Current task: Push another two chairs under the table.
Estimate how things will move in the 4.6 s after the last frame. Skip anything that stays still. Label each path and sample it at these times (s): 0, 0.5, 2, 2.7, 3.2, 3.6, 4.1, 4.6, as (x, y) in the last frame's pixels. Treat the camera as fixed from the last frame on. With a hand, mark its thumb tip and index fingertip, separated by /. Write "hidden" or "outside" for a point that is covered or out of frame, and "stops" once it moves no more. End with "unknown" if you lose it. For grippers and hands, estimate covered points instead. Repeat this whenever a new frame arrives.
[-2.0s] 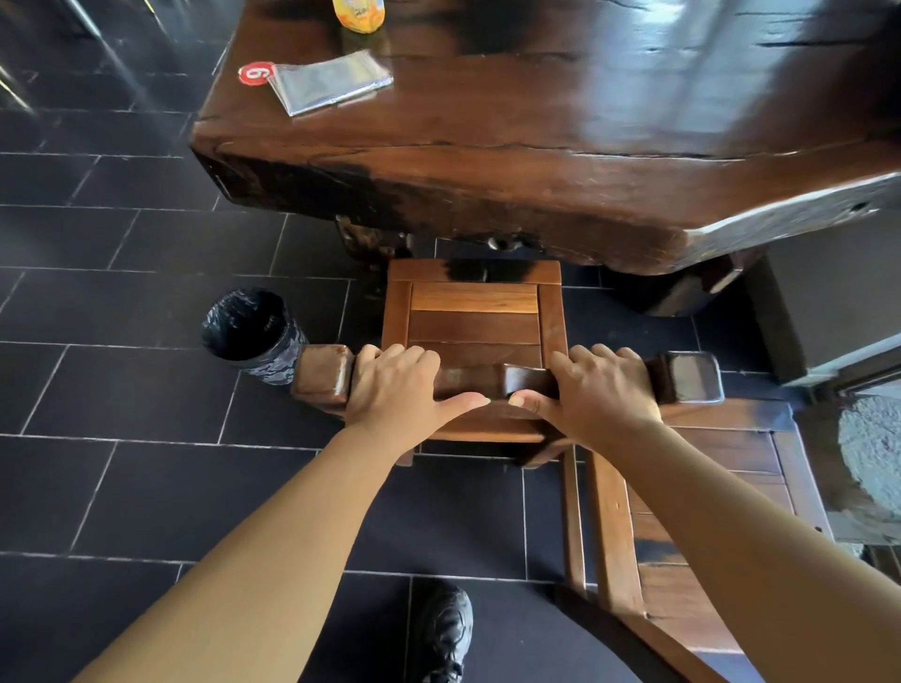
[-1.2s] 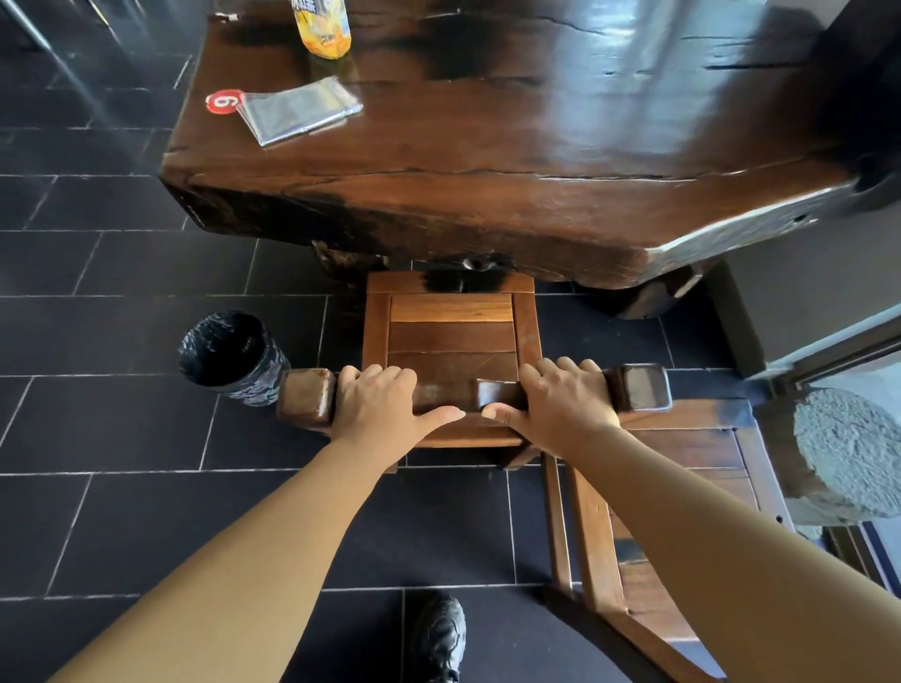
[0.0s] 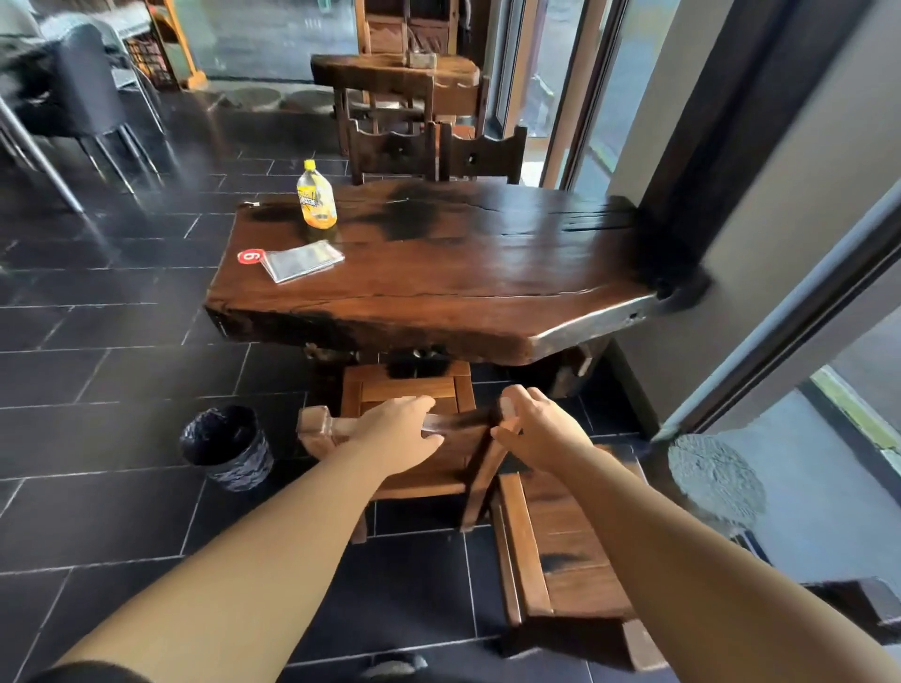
wooden chair: (563, 549) (563, 549) (601, 551) (596, 531) (585, 497) (574, 467) (566, 444) (563, 425)
left hand: (444, 430)/(434, 394) (585, 453)/(564, 412) (737, 629)/(678, 619) (711, 592)/(666, 585) (686, 533)/(637, 530) (652, 496)/(611, 492) (634, 459)/(592, 456) (623, 430)/(580, 427)
right hand: (493, 426)/(504, 395) (622, 446)/(624, 409) (760, 623)/(760, 599) (732, 587)/(743, 567) (704, 529)/(719, 520) (675, 489)/(689, 485) (651, 456)/(665, 452) (637, 427)/(653, 425)

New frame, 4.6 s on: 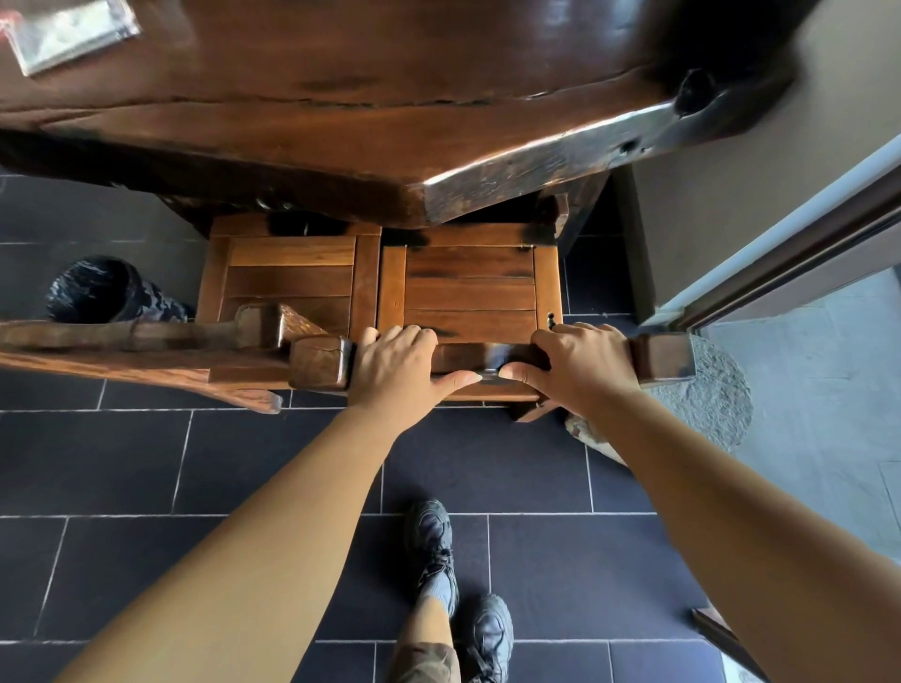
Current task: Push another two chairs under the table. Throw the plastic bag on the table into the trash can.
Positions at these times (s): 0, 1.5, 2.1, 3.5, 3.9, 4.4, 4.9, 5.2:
wooden chair: (472, 321) (458, 349) stops
left hand: (475, 370)/(424, 352) (433, 417)/(415, 349) (384, 601)/(365, 470) outside outside outside outside outside
right hand: (504, 367)/(545, 359) (530, 401)/(533, 347) (572, 571)/(594, 448) outside outside outside outside outside

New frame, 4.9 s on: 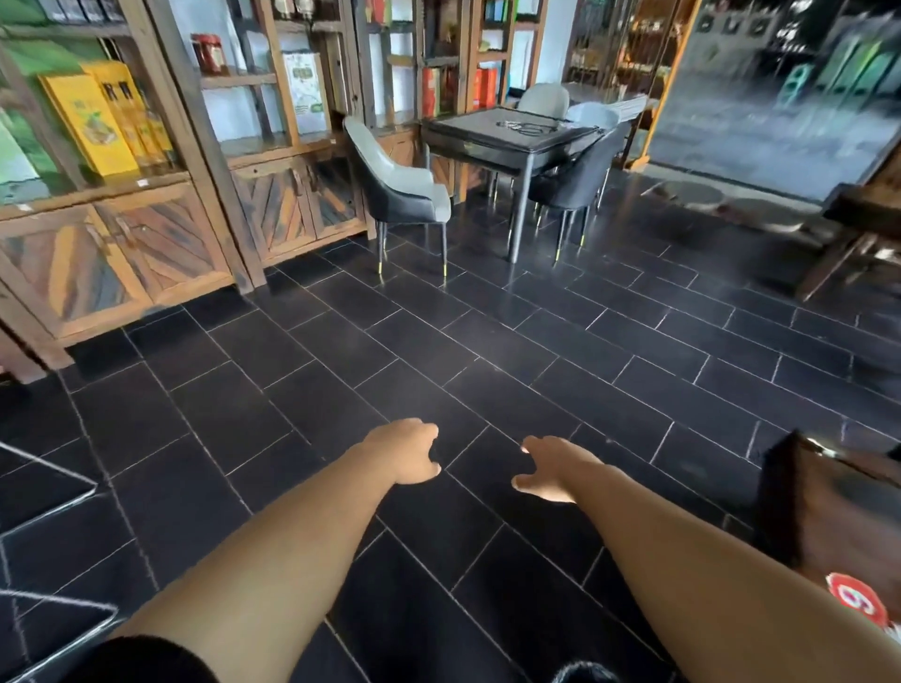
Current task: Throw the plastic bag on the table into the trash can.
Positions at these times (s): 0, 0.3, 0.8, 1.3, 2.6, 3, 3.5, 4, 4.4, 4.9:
left hand: (439, 463)/(428, 441) (479, 390)/(475, 373) (581, 322)/(580, 313) (689, 313)/(695, 309) (874, 487)/outside (897, 545)/outside outside outside outside outside
right hand: (516, 479)/(524, 442) (542, 414)/(554, 398) (622, 343)/(632, 339) (719, 350)/(739, 359) (865, 529)/(892, 578) (889, 597)/outside outside outside outside outside

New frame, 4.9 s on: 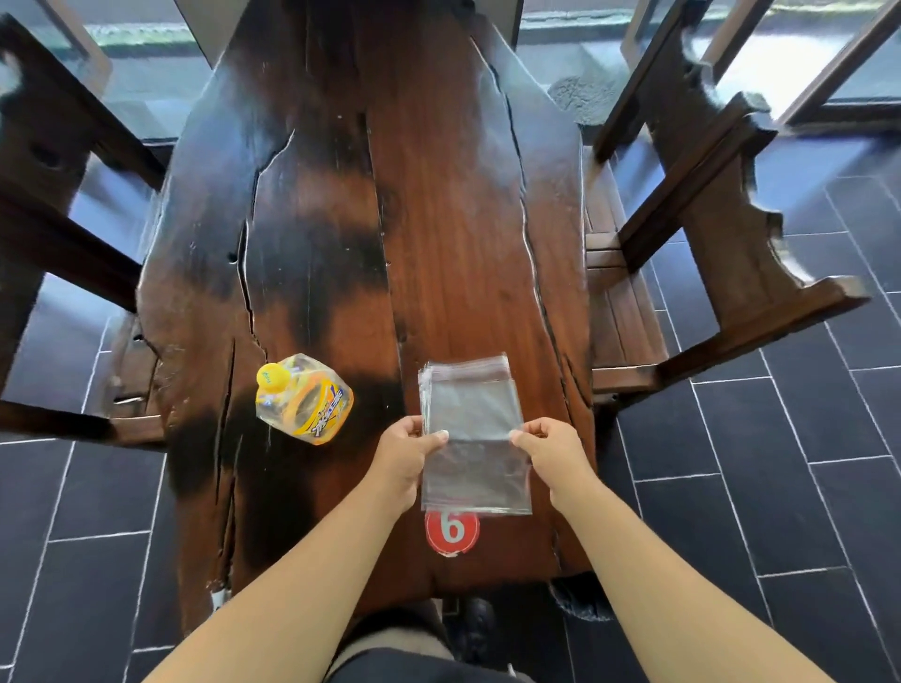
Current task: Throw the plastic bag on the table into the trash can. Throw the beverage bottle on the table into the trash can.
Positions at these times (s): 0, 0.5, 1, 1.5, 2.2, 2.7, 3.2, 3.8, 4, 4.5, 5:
clear plastic bag: (473, 437) (575, 442) (739, 510) outside (692, 552) (601, 554) (596, 561) stops
left hand: (448, 433)/(443, 422) (536, 428)/(531, 411) (695, 497)/(697, 488) (852, 590)/(864, 585) (661, 552)/(663, 544) (576, 552)/(580, 545) (573, 565)/(569, 549) (658, 560)/(645, 537) (701, 581)/(682, 548) (707, 634)/(684, 580) (435, 568)/(418, 524)
right hand: (512, 434)/(512, 439) (616, 457)/(617, 466) (784, 533)/(792, 543) outside (729, 563)/(736, 569) (624, 564)/(628, 566) (626, 575)/(624, 568) (696, 565)/(698, 557) (752, 572)/(747, 545) (799, 614)/(792, 574) (542, 524)/(546, 479)

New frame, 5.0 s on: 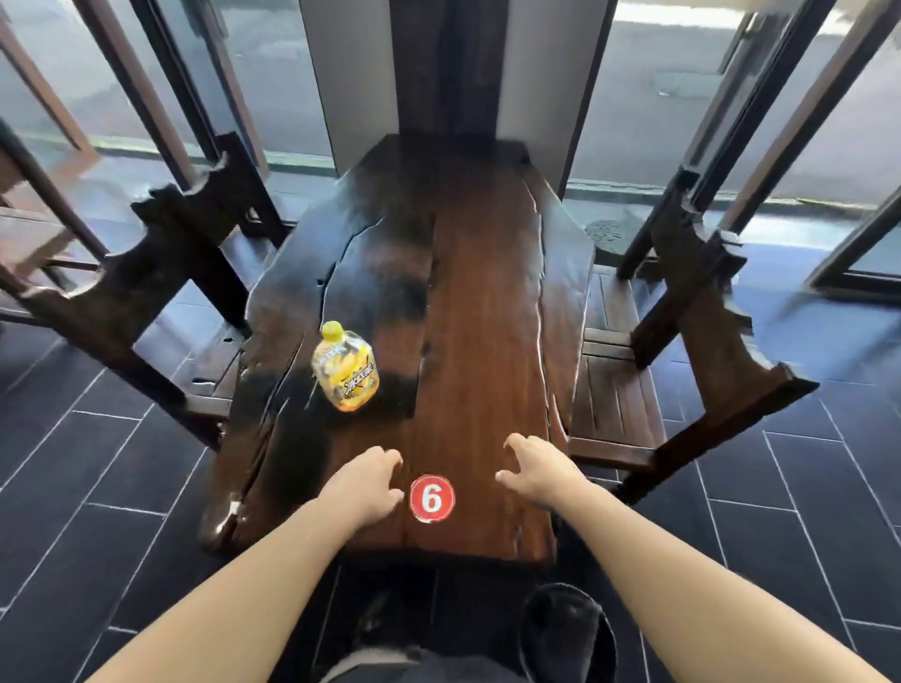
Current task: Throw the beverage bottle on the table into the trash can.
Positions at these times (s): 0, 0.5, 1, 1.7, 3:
yellow-capped beverage bottle: (345, 369) (345, 369) (347, 372) (422, 394) (613, 643)
left hand: (405, 489)/(400, 459) (318, 403)/(302, 380) (334, 383)/(314, 351) (406, 404)/(399, 362) (613, 663)/(609, 605)
right hand: (494, 472)/(506, 448) (369, 382)/(385, 368) (343, 359)/(369, 336) (428, 395)/(446, 373) (630, 668)/(650, 632)

